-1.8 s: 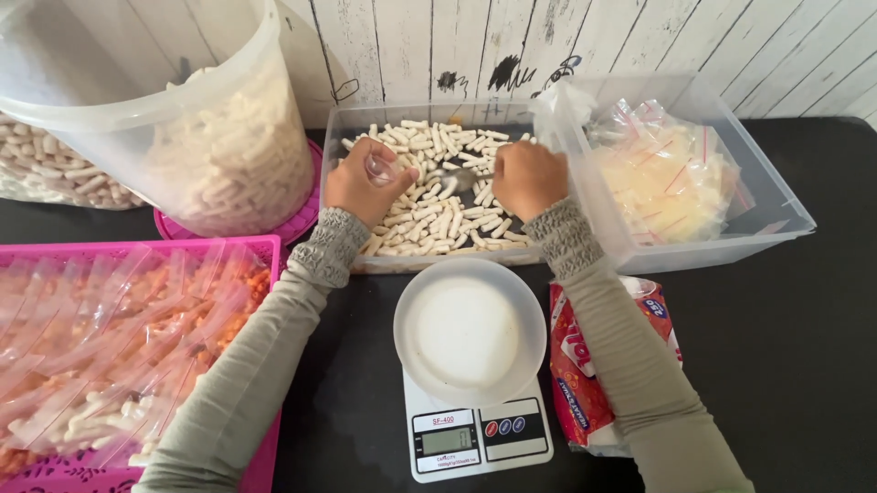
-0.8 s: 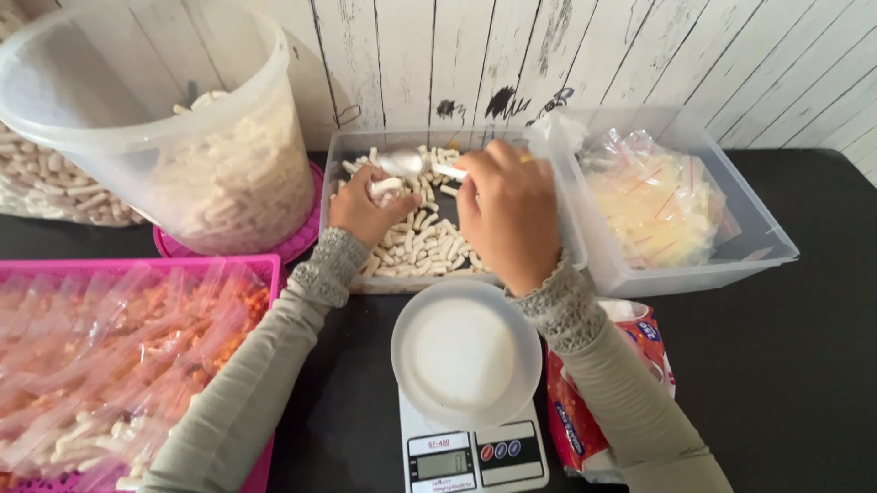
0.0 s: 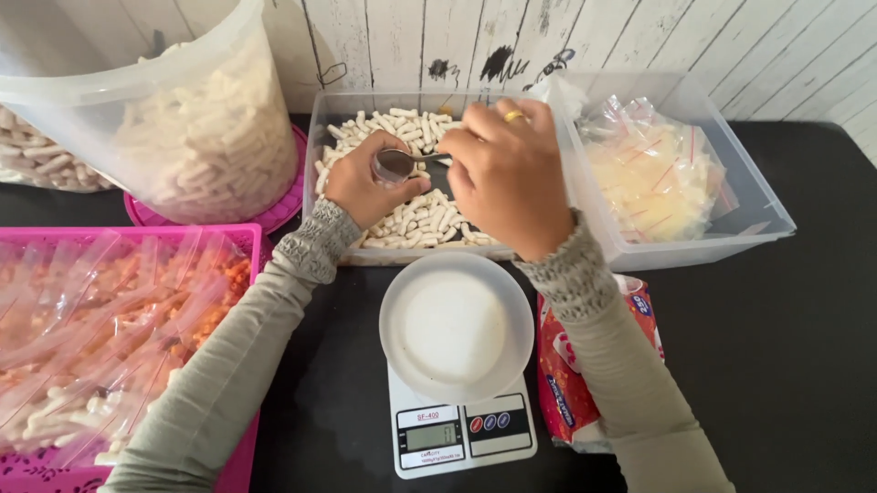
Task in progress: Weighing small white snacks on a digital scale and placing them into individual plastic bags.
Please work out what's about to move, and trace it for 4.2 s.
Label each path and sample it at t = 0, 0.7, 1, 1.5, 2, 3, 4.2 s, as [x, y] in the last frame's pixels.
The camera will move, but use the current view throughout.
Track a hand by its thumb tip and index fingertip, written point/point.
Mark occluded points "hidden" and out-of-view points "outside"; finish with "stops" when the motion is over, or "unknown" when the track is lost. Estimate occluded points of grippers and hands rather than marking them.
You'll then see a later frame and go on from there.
metal spoon: [422, 159] [459, 174] [444, 178] [451, 125] [458, 170] [426, 131] [450, 180]
small clear zip bag: [392, 170] [378, 144] [370, 145] [379, 159] [362, 146] [377, 151] [388, 156]
left hand: [430, 183]/[405, 159] [416, 173]/[382, 123] [413, 160]/[380, 146] [419, 171]/[389, 161] [403, 152]/[371, 147] [408, 169]/[373, 156] [374, 120]/[385, 131]
right hand: [459, 144]/[448, 151] [490, 160]/[486, 171] [468, 175]/[460, 174] [488, 143]/[478, 132] [486, 161]/[486, 167] [470, 141]/[462, 136] [483, 185]/[486, 191]

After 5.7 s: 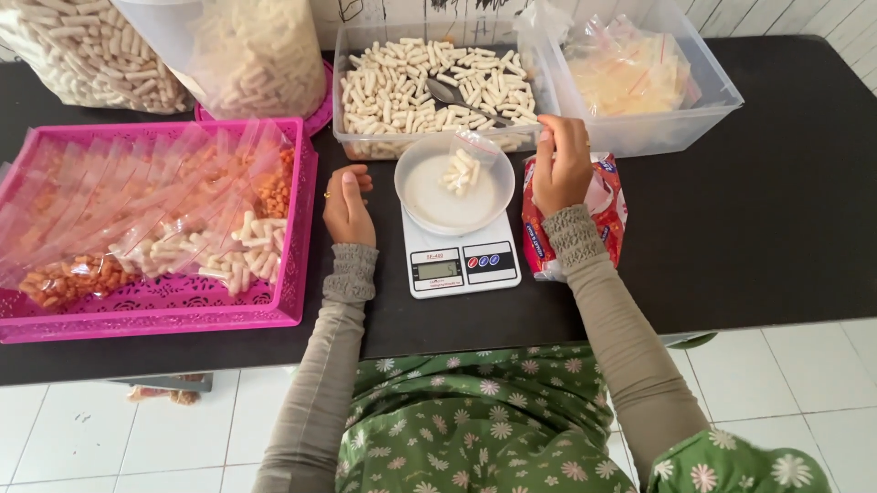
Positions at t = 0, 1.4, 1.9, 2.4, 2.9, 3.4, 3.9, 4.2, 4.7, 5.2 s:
small clear zip bag: [465, 166] [440, 198] [241, 249] [268, 265] [235, 249] stops
small clear zip bag: hidden hidden hidden hidden hidden hidden [513, 16] [449, 60] [444, 48] [430, 51]
left hand: [343, 175]/[365, 172] [428, 186]/[425, 180] [124, 281]/[122, 265] [178, 280]/[163, 265] [415, 117]/[419, 102] [552, 104]/[568, 78] [500, 50]/[502, 29] [429, 70]/[427, 52] [419, 57]/[406, 29] [427, 63]/[419, 41]
right hand: [548, 131]/[536, 119] [431, 175]/[433, 167] [228, 231]/[223, 222] [246, 255]/[228, 239] [532, 114]/[532, 101] [596, 93]/[596, 96] outside [477, 40]/[477, 30] [468, 57]/[473, 28] [431, 65]/[437, 51]

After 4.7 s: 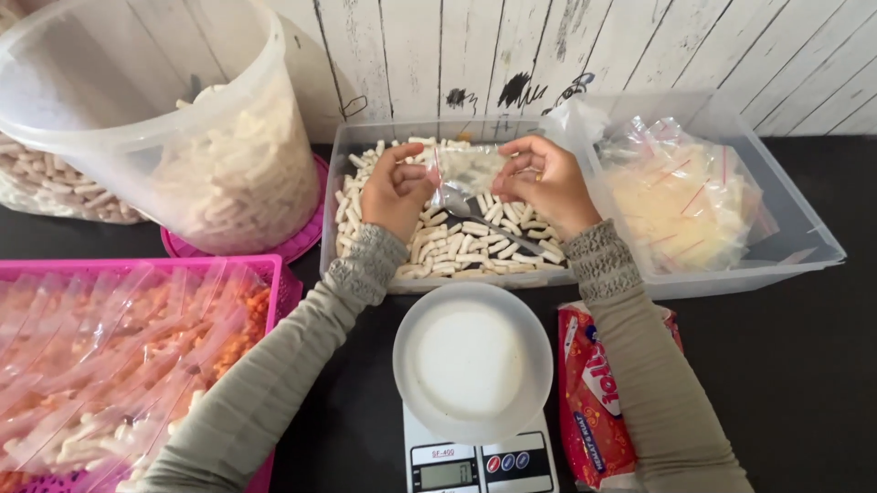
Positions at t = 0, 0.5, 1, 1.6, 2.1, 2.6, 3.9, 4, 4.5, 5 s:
metal spoon: [486, 225] [486, 225] [486, 225] [486, 225] [486, 225] hidden [492, 199] [480, 220] [485, 207] [462, 201]
small clear zip bag: [466, 171] [448, 177] [450, 186] [450, 181] [443, 185] [448, 205] [407, 176] [410, 179] [400, 183] [432, 211]
left hand: [435, 180]/[419, 145] [444, 188]/[435, 159] [451, 190]/[442, 174] [450, 191]/[441, 165] [445, 199]/[443, 166] [462, 216]/[448, 182] [424, 188]/[408, 170] [424, 188]/[411, 173] [405, 192]/[394, 180] [438, 233]/[428, 198]
right hand: [496, 185]/[503, 149] [450, 195]/[457, 181] [449, 201]/[458, 190] [450, 201]/[458, 184] [467, 186]/[446, 187] [451, 200]/[438, 196] [530, 205]/[517, 199] [512, 207]/[493, 211] [510, 198]/[517, 211] [492, 197]/[497, 189]

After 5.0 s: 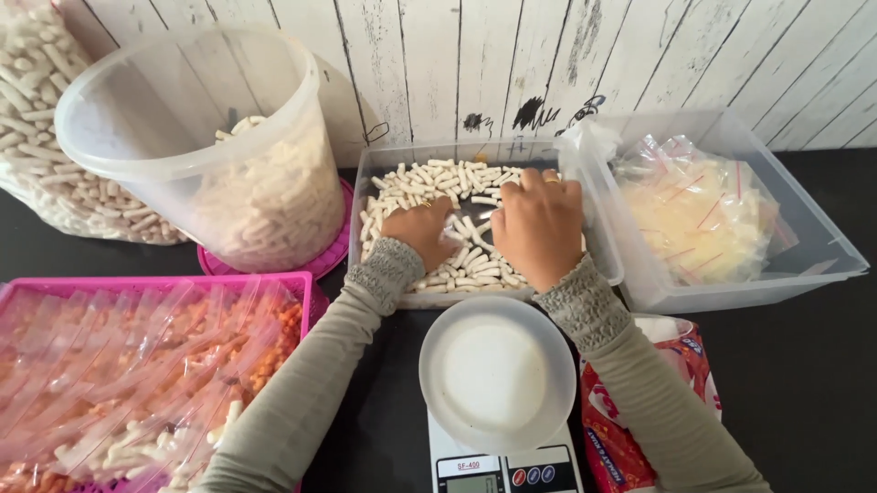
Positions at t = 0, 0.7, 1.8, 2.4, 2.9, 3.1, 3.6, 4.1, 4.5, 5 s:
metal spoon: [480, 219] [508, 195] [476, 194] [467, 193] [497, 209] [482, 240] [494, 190] [464, 196] [497, 207] [484, 221]
small clear zip bag: [451, 230] [411, 191] [442, 202] [439, 201] [406, 191] [407, 190] [435, 206] [437, 205] [407, 187] [405, 186]
left hand: [456, 251]/[447, 217] [436, 200]/[418, 187] [466, 221]/[436, 192] [468, 215]/[448, 191] [432, 197]/[415, 184] [432, 198]/[416, 184] [442, 213]/[435, 203] [468, 217]/[453, 193] [444, 187]/[421, 177] [438, 188]/[417, 174]
right hand: [508, 215]/[513, 208] [544, 186]/[541, 186] [515, 195]/[508, 189] [513, 185]/[497, 185] [534, 207]/[528, 202] [500, 233]/[494, 237] [539, 189]/[541, 194] [506, 186]/[493, 186] [536, 200]/[530, 202] [517, 218]/[512, 224]

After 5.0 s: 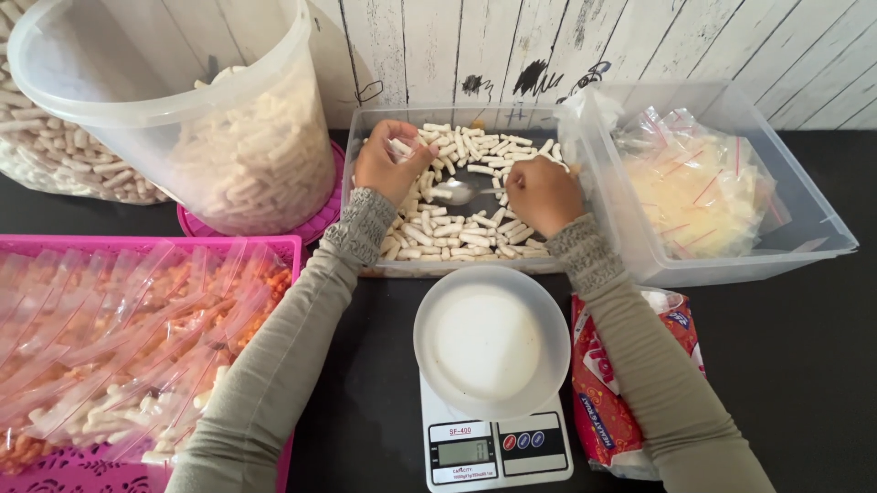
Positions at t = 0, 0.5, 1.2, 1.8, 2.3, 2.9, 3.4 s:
metal spoon: [480, 190] [469, 156] [468, 135] [486, 173] [470, 198] [461, 165] [485, 133]
small clear zip bag: [400, 149] [433, 171] [424, 161] [405, 150] [407, 150] [429, 170] [413, 160]
left hand: [436, 152]/[414, 137] [454, 185]/[433, 158] [458, 176]/[436, 140] [436, 157]/[415, 138] [439, 161]/[419, 140] [455, 182]/[437, 155] [446, 162]/[434, 158]
right hand: [514, 188]/[508, 194] [516, 161]/[506, 158] [523, 139]/[509, 139] [517, 178]/[517, 175] [497, 196]/[495, 200] [501, 169]/[495, 167] [536, 130]/[529, 134]

